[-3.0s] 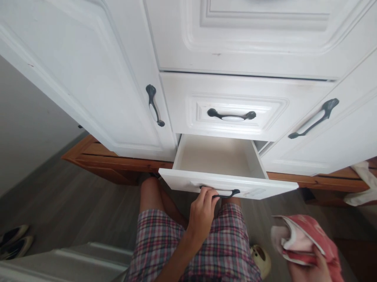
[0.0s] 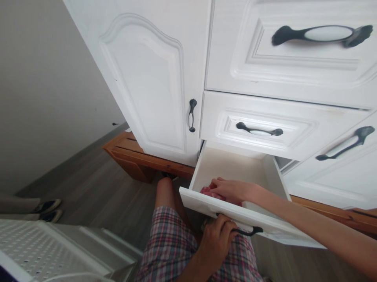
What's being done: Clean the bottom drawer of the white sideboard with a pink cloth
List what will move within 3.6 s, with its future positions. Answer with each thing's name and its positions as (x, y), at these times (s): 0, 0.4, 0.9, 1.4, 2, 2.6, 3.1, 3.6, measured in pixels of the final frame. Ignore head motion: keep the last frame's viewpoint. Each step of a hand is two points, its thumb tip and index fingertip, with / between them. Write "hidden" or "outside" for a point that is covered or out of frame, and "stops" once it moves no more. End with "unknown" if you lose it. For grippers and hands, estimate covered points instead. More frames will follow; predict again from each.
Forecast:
pink cloth: (210, 193) (206, 171) (210, 151) (209, 152) (208, 185) (210, 191) (223, 154) (228, 161)
right hand: (218, 200)/(212, 198) (213, 172)/(208, 169) (214, 152)/(211, 149) (211, 157)/(207, 149) (208, 188)/(200, 181) (211, 200)/(206, 194) (227, 153)/(223, 151) (230, 165)/(226, 159)

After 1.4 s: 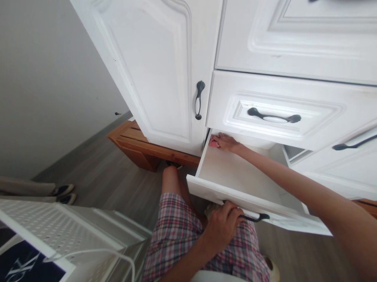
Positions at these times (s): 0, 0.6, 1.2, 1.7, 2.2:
pink cloth: (214, 142) (213, 174) (215, 179) (229, 144) (234, 151)
right hand: (217, 146)/(212, 138) (213, 176)/(205, 170) (217, 188)/(212, 182) (234, 143)/(229, 141) (236, 155)/(232, 149)

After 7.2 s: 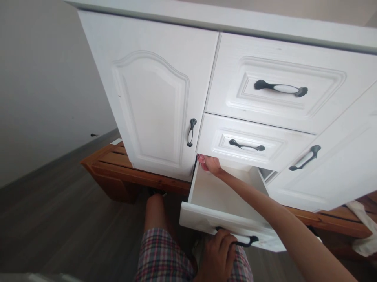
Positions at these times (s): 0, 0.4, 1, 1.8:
pink cloth: (203, 162) (204, 165) (204, 167) (244, 173)
right hand: (204, 162)/(202, 159) (209, 162)/(204, 164) (205, 164)/(201, 167) (243, 175)/(240, 176)

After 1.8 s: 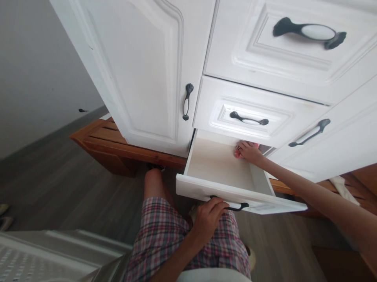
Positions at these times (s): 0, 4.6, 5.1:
pink cloth: (242, 150) (296, 212) (284, 196)
white drawer with black handle: (231, 185) (233, 164) (231, 153)
left hand: (227, 210)/(230, 206) (226, 177)/(228, 176) (223, 159)/(226, 158)
right hand: (241, 152)/(238, 153) (312, 215)/(296, 212) unknown

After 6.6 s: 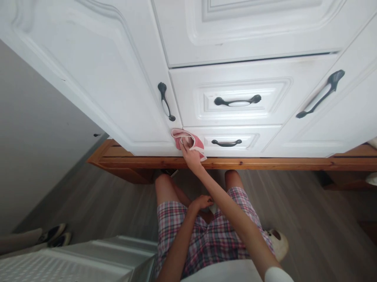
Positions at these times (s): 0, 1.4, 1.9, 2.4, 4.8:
pink cloth: (190, 143) (201, 132) (220, 168) (216, 157) hidden
white drawer with black handle: (227, 141) (227, 141) (227, 141) (227, 141) (230, 155)
left hand: (217, 204)/(215, 200) (216, 202)/(214, 198) (214, 201)/(211, 198) (215, 204)/(213, 200) (227, 170)/(233, 169)
right hand: (185, 151)/(179, 141) (198, 144)/(191, 133) (226, 165)/(222, 160) (223, 147)/(223, 149) unknown

